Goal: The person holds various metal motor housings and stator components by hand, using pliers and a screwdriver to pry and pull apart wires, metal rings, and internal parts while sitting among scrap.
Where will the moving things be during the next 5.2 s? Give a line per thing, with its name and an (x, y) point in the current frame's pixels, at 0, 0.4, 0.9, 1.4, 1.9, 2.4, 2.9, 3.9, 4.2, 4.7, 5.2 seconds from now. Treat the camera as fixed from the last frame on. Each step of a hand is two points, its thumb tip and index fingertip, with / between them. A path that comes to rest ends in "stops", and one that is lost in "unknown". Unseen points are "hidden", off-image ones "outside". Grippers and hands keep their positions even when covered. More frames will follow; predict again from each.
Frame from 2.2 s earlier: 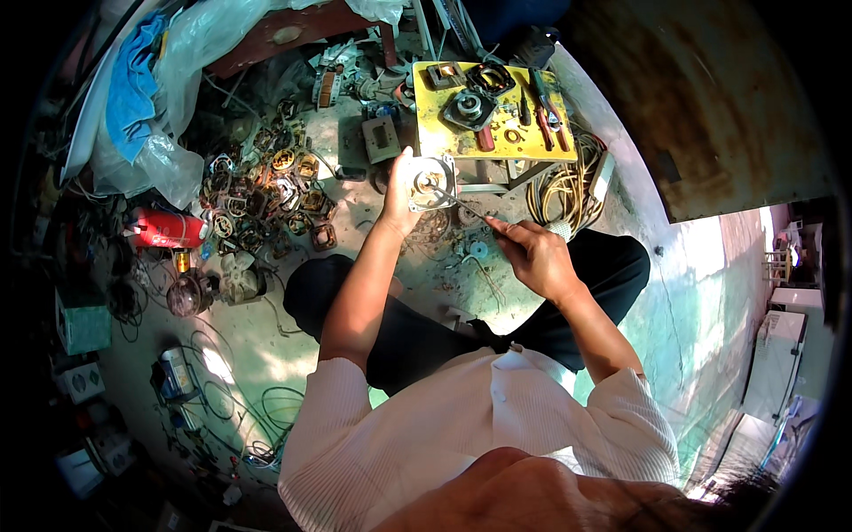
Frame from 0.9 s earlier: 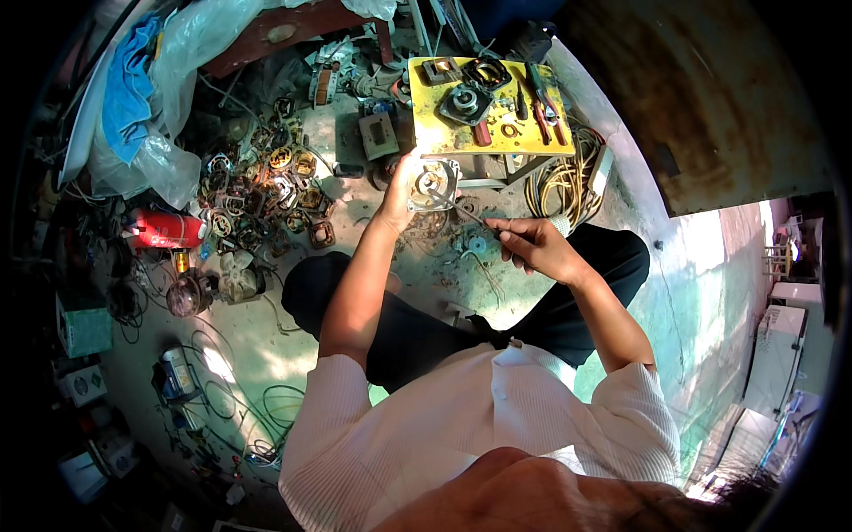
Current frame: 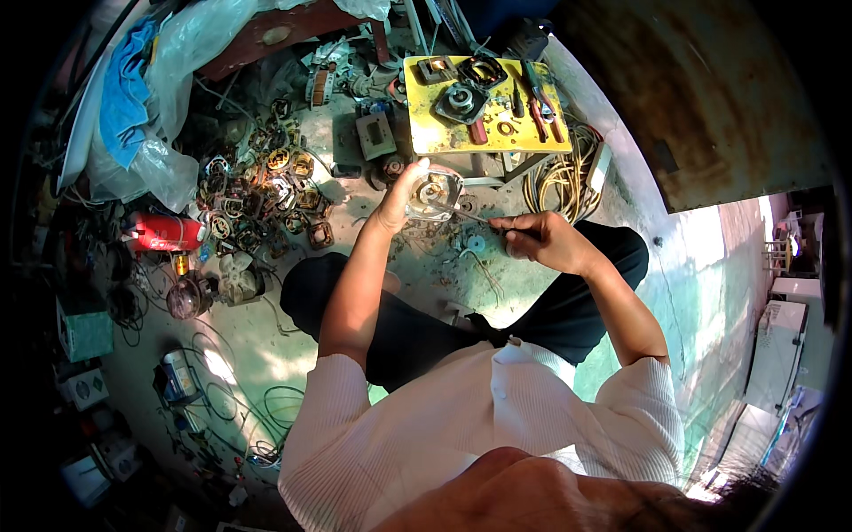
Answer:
silver square motor end cover: (435, 193) (433, 199) (425, 179) (428, 181) (421, 175) (422, 176) (422, 177) (435, 171) (420, 170) stops
black-handled screwdriver: (487, 222) (485, 227) (470, 236) (465, 225) (466, 221) (465, 219) (464, 219) (480, 209) (476, 212) stops
left hand: (422, 157)/(455, 176) (416, 159)/(455, 181) (397, 146)/(443, 156) (395, 152)/(439, 156) (386, 150)/(428, 149) (387, 151)/(429, 150) (389, 149)/(433, 149) (430, 161)/(436, 158) (390, 143)/(423, 146) (396, 147)/(426, 155) (392, 149)/(423, 155)
right hand: (511, 240)/(493, 225) (509, 241)/(490, 231) (480, 239)/(464, 228) (475, 240)/(465, 223) (479, 242)/(469, 224) (478, 235)/(467, 220) (477, 241)/(468, 219) (502, 236)/(490, 211) (497, 238)/(486, 215) (499, 233)/(479, 212) (498, 236)/(479, 210)

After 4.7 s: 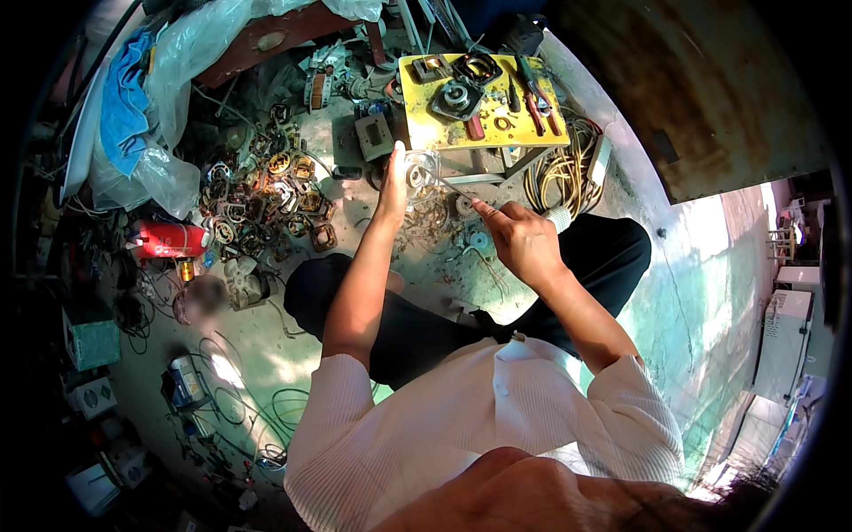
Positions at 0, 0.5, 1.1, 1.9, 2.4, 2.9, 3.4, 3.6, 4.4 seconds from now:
silver square motor end cover: (421, 173) (418, 174) (419, 176) (421, 172) (421, 170) (445, 181) (440, 167) (412, 169) (424, 172)
black-handled screwdriver: (473, 201) (471, 202) (465, 203) (468, 215) (475, 210) (495, 216) (505, 217) (504, 217) (485, 217)
left hand: (394, 146)/(424, 153) (390, 148)/(422, 153) (388, 148)/(423, 152) (387, 151)/(424, 148) (388, 148)/(427, 150) (465, 196)/(454, 167) (442, 171)/(436, 148) (371, 142)/(416, 142) (395, 149)/(423, 145)
right hand: (498, 227)/(478, 206) (498, 230)/(478, 205) (493, 232)/(471, 207) (486, 237)/(474, 214) (494, 235)/(482, 215) (511, 236)/(504, 220) (516, 236)/(511, 213) (513, 233)/(509, 209) (500, 232)/(493, 209)

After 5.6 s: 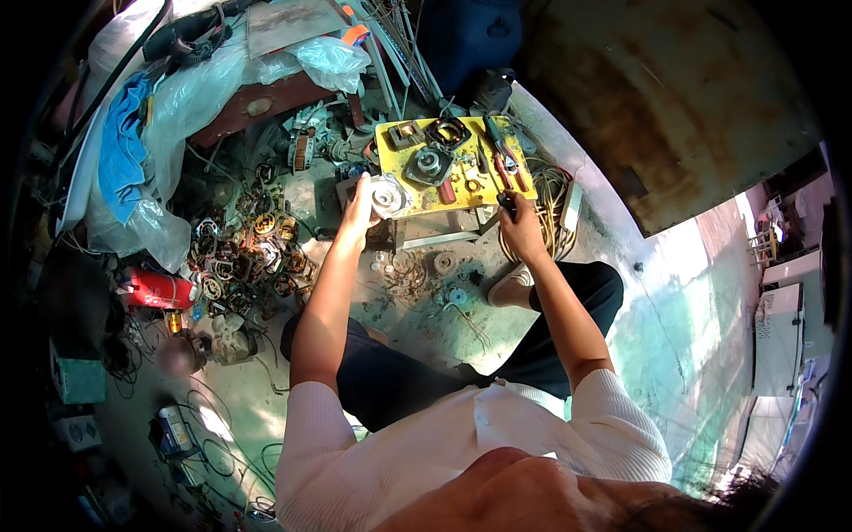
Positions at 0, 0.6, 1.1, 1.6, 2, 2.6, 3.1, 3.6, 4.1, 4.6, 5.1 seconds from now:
black-handled screwdriver: (505, 197) (497, 181) (490, 168) stops
silver motor housing with bronze bushing: (429, 166) (429, 166) (447, 164) (454, 232) (447, 276) (427, 267) (451, 282) (446, 283) (447, 282) (439, 278) (451, 274)
cylindrical motor rotor with shaft: (427, 160) (427, 160) (451, 156) (465, 230) (458, 274) (459, 276) (460, 278) (453, 281) (456, 280) (443, 276) (472, 277)
left hand: (363, 172)/(381, 185) (376, 187)/(377, 189) (383, 178)/(383, 179) (432, 233)/(439, 203) (454, 299)/(446, 239) (424, 281)/(435, 247) (439, 282)/(457, 259) (425, 283)/(452, 256) (429, 282)/(449, 261) (408, 282)/(447, 252) (460, 302)/(457, 251)
right hand: (499, 207)/(506, 193) (453, 156)/(467, 166) (467, 164)/(461, 176) (472, 236)/(464, 242) (461, 271)/(456, 280) (486, 280)/(489, 269) (473, 259)/(462, 257) (467, 263)/(457, 257) (467, 281)/(463, 269) (470, 265)/(467, 256) (472, 256)/(449, 262)

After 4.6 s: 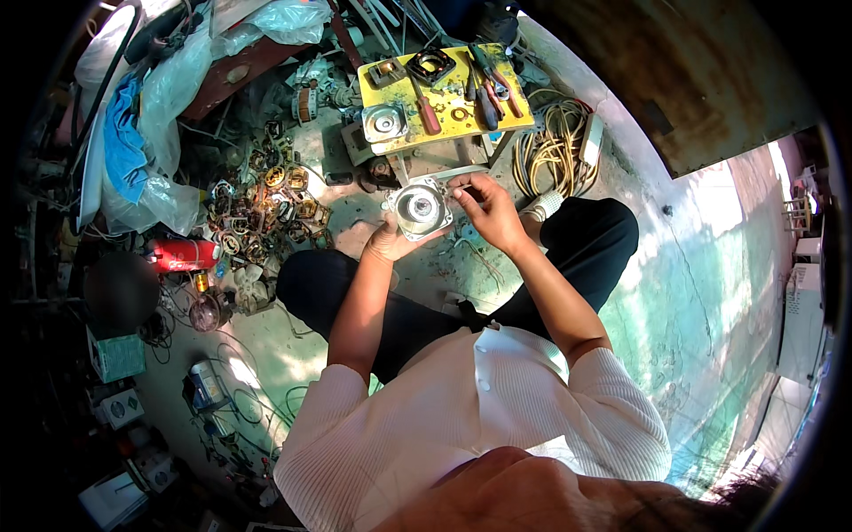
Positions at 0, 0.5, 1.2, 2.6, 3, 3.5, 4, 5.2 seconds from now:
silver motor housing with bronze bushing: (421, 210) (432, 205) (392, 177) (438, 265) (447, 299) (455, 293) (445, 303) (446, 293)
cylindrical motor rotor with shaft: (422, 207) (451, 207) (400, 171) hidden hidden hidden (472, 284) (475, 291)
left hand: (385, 215)/(435, 183) (445, 234)/(441, 181) (382, 178)/(398, 158) (450, 302)/(462, 219) (462, 331)/(470, 249) (460, 321)/(475, 242) (454, 331)/(461, 266) (449, 323)/(461, 263)
right hand: (454, 195)/(452, 186) (465, 187)/(442, 195) (458, 103)/(458, 96) (445, 256)/(445, 273) (447, 295)/(445, 306) (456, 285)/(445, 295) (467, 320)/(465, 288) (472, 304)/(478, 268)

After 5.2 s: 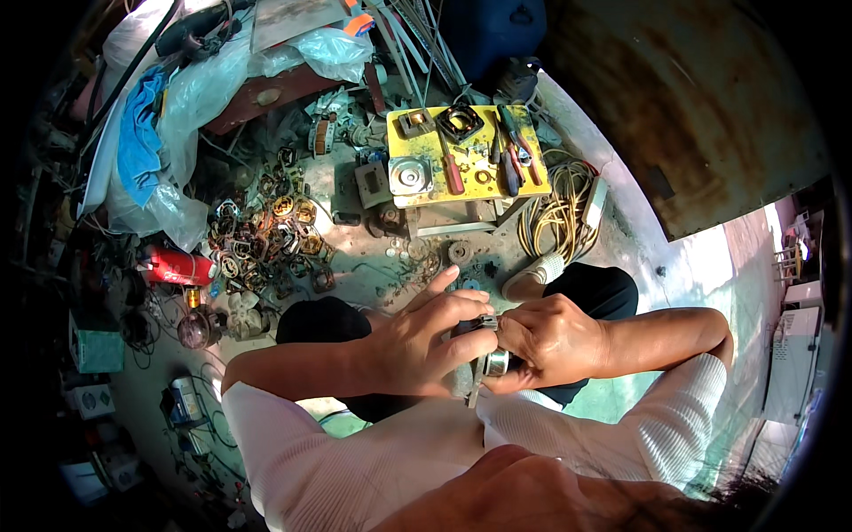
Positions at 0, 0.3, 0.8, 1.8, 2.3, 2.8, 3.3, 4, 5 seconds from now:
black-handled screwdriver: (507, 162) (507, 162) (507, 162) (507, 162) (507, 162) (507, 162) (507, 162) (507, 162) (460, 252)
silver motor housing with bronze bushing: (470, 360) (342, 245) (358, 197) (308, 170) (310, 172) (310, 171) (314, 169) (336, 175) (377, 208)
cylindrical motor rotor with shaft: (498, 360) (564, 256) (501, 206) hidden hidden outside hidden hidden hidden
left hand: (467, 386)/(492, 337) (371, 266)/(339, 208) (338, 182)/(365, 180) (270, 182)/(311, 154) (274, 180)/(315, 154) (275, 179)/(316, 152) (277, 176)/(317, 149) (297, 173)/(339, 154) (345, 186)/(391, 182)
right hand: (495, 373)/(503, 339) (547, 271)/(558, 251) (489, 222)/(497, 197) outside outside outside (322, 2)/(331, 8) (490, 101)/(498, 103) (475, 271)/(471, 242)

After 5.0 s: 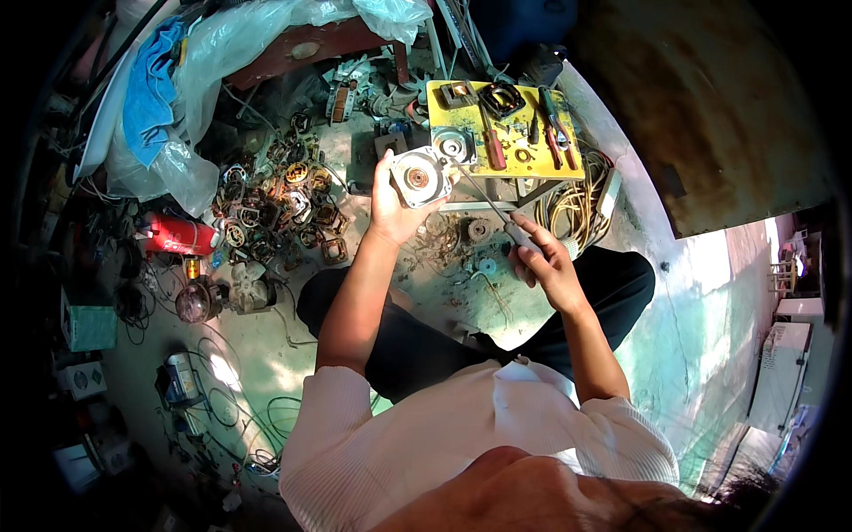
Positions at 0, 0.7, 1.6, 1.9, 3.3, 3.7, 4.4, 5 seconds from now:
black-handled screwdriver: (510, 226) (488, 240) (476, 241) (473, 242) (452, 234) (426, 235) (460, 238) (484, 248)
silver motor housing with bronze bushing: (418, 177) (427, 186) (416, 185) (410, 180) (410, 172) (396, 170) (404, 177) (420, 184)
left hand: (386, 150)/(434, 151) (398, 155)/(444, 156) (391, 158)/(433, 162) (380, 151)/(428, 153) (387, 155)/(411, 147) (367, 152)/(398, 146) (370, 152)/(412, 147) (393, 156)/(435, 156)
right hand: (521, 247)/(515, 218) (508, 256)/(495, 238) (478, 255)/(473, 239) (488, 251)/(471, 237) (460, 244)/(449, 229) (431, 248)/(423, 228) (474, 246)/(457, 229) (495, 242)/(474, 245)

